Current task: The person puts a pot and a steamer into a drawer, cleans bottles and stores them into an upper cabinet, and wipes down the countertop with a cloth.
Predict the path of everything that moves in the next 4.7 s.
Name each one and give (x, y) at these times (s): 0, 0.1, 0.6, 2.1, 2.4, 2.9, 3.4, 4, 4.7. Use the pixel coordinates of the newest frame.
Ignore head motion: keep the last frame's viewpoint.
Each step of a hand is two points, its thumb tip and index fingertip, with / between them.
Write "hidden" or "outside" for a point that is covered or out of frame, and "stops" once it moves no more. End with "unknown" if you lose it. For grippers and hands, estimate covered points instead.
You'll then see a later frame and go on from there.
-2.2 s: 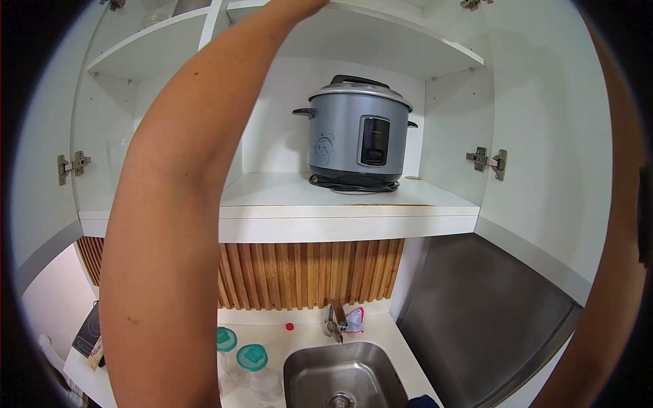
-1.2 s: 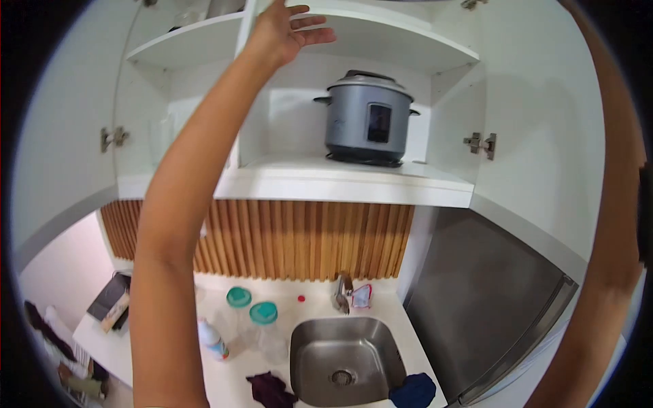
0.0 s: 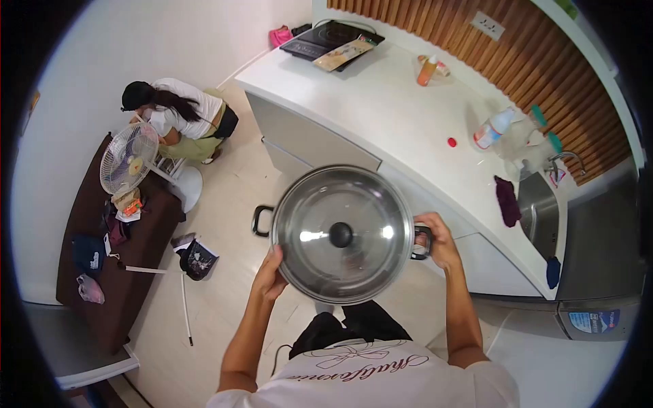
steel pot with glass lid: (342, 235) (298, 233) (256, 201) (276, 177) (279, 174) (287, 176) (289, 184) (288, 175) (288, 175)
gray-fronted drawer: (289, 166) (289, 166) (297, 166) (277, 224) (283, 231) (283, 231) (283, 231) (280, 218) (289, 205)
left hand: (279, 247)/(293, 237) (249, 256)/(261, 247) (221, 225)/(229, 222) (250, 179)/(256, 182) (256, 182)/(261, 183) (269, 188)/(271, 188) (275, 199)/(276, 199) (274, 198)/(273, 197) (282, 227)/(280, 220)
right hand: (427, 231)/(419, 224) (374, 220)/(368, 204) (321, 192)/(323, 176) (273, 250)/(275, 240) (287, 216)/(293, 211) (302, 228)/(308, 214) unknown

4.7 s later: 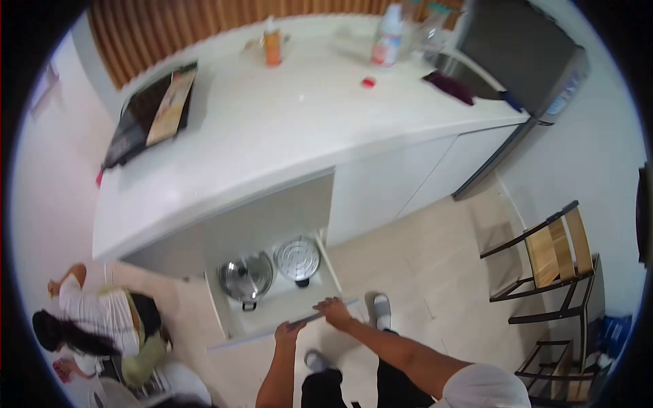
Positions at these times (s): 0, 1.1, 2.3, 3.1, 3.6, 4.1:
gray-fronted drawer: (281, 301) (262, 267) (393, 169) hidden hidden hidden
clear carafe with teal lid: (433, 36) (433, 36) (433, 36) (492, 13) hidden hidden
left hand: (303, 324)/(291, 321) (264, 260)/(265, 255) (479, 174)/(472, 174) (516, 36)/(486, 5) unknown
right hand: (326, 313)/(314, 307) (426, 312)/(421, 305) (451, 55)/(459, 47) (524, 21)/(511, 5) unknown

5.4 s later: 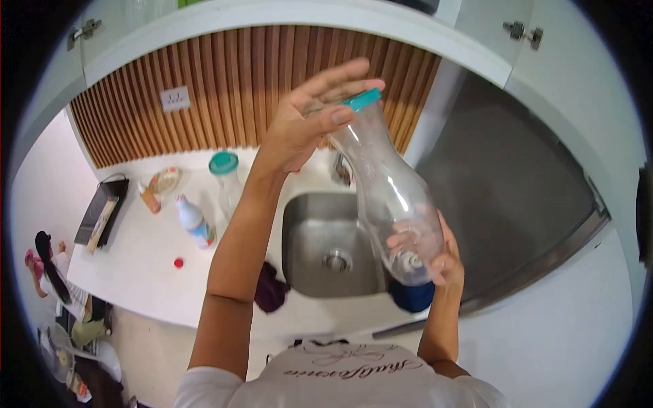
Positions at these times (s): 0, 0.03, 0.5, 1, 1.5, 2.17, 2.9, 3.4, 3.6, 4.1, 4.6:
clear carafe with teal lid: (393, 194) (393, 199) (401, 237) (388, 246) (379, 244) (386, 192) (367, 181) (384, 205) (386, 205) (378, 204) (403, 202)
left hand: (344, 106)/(353, 59) (352, 131)/(362, 86) (378, 230)/(382, 186) (372, 237)/(379, 206) (331, 205)/(344, 193) (349, 246)/(345, 209) (344, 238)/(331, 203) (335, 223)/(335, 189) (336, 220)/(340, 188) (331, 224)/(333, 192) (364, 246)/(358, 225)
right hand: (439, 260)/(420, 204) (440, 263)/(423, 213) (444, 241)/(426, 239) (423, 244)/(403, 250) (422, 240)/(405, 243) (410, 163)/(412, 137) (375, 157)/(381, 124) (426, 190)/(428, 181) (430, 192)/(432, 182) (423, 189)/(426, 176) (385, 203)/(406, 204)

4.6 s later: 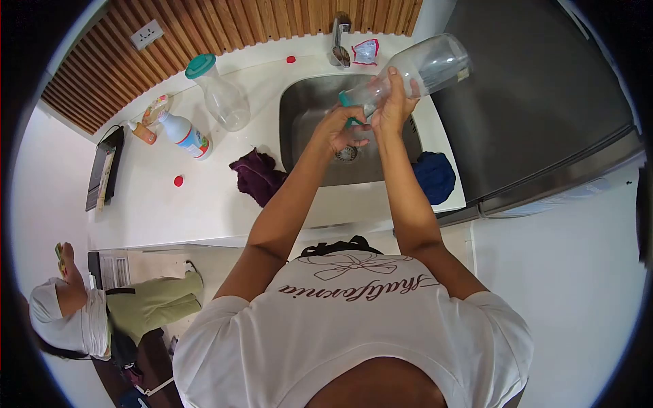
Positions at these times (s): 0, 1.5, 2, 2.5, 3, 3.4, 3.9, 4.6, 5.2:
clear carafe with teal lid: (410, 74) (388, 92) (388, 89) (389, 95) (398, 88) (412, 69) (410, 65) (374, 107) (371, 124)
left hand: (364, 122)/(357, 101) (351, 143)/(356, 134) (352, 144)/(360, 134) (355, 146)/(359, 140) (368, 139)/(371, 123) (370, 123)/(378, 109) (368, 110)/(378, 104) (394, 119)/(376, 82) (402, 116)/(379, 79)
right hand: (385, 72)/(414, 77) (351, 106)/(375, 97) (352, 105)/(380, 96) (359, 111)/(385, 102) (367, 108)/(384, 94) (387, 109)/(387, 75) (383, 88)/(385, 72) (411, 100)/(400, 109) (424, 98)/(419, 77)

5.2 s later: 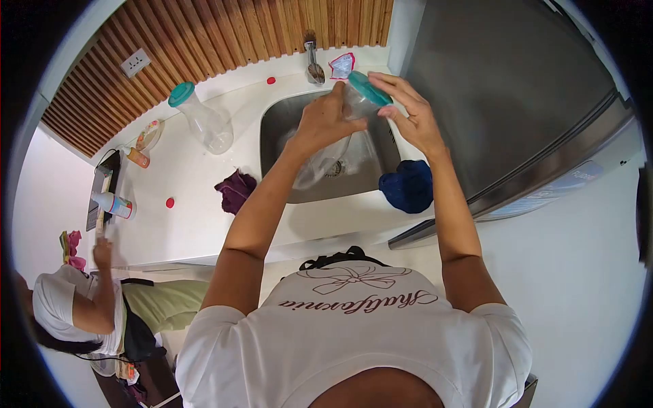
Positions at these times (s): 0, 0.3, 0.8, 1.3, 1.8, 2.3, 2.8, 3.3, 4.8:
clear carafe with teal lid: (332, 138) (324, 162) (334, 180) (328, 180) (324, 185) (330, 188) (340, 217) (334, 209) (330, 154)
left hand: (363, 126)/(341, 93) (353, 152)/(335, 121) (357, 151)/(331, 131) (353, 153)/(329, 133) (361, 173)/(348, 150) (362, 181)/(354, 160) (361, 187)/(355, 182) (352, 181)/(341, 164) (330, 123)/(311, 111)
right hand: (379, 105)/(372, 85) (368, 118)/(358, 92) (365, 127)/(357, 110) (367, 133)/(354, 111) (374, 154)/(367, 129) (377, 168)/(375, 146) (368, 166)/(366, 147) (356, 158)/(348, 147) (336, 118)/(340, 92)

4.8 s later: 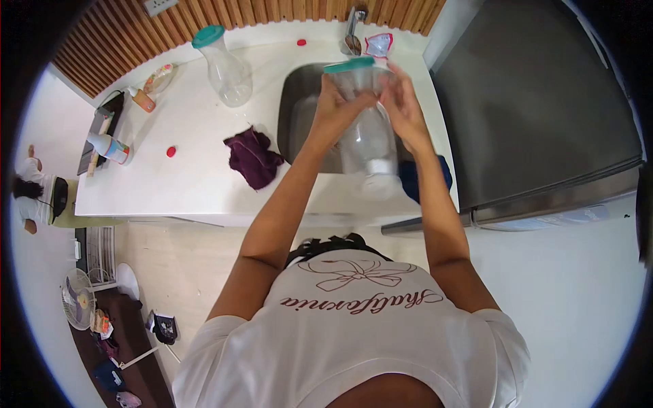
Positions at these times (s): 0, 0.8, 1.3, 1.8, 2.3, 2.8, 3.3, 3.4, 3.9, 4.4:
clear carafe with teal lid: (365, 131) (414, 135) (404, 140) (427, 104) (427, 70) (432, 49) outside outside outside (391, 54)
left hand: (375, 99)/(354, 82) (330, 112)/(359, 61) (317, 126)/(342, 65) (345, 126)/(340, 76) (333, 108)/(344, 73) (344, 88)/(353, 49) (356, 59)/(358, 22) (359, 60)/(357, 26) (362, 59)/(348, 38) (327, 79)/(297, 45)
right hand: (380, 96)/(389, 71) (432, 178)/(412, 102) (428, 183)/(401, 105) (452, 118)/(402, 85) (445, 73)/(403, 51) (450, 57)/(429, 31) outside outside outside (389, 60)/(427, 29)

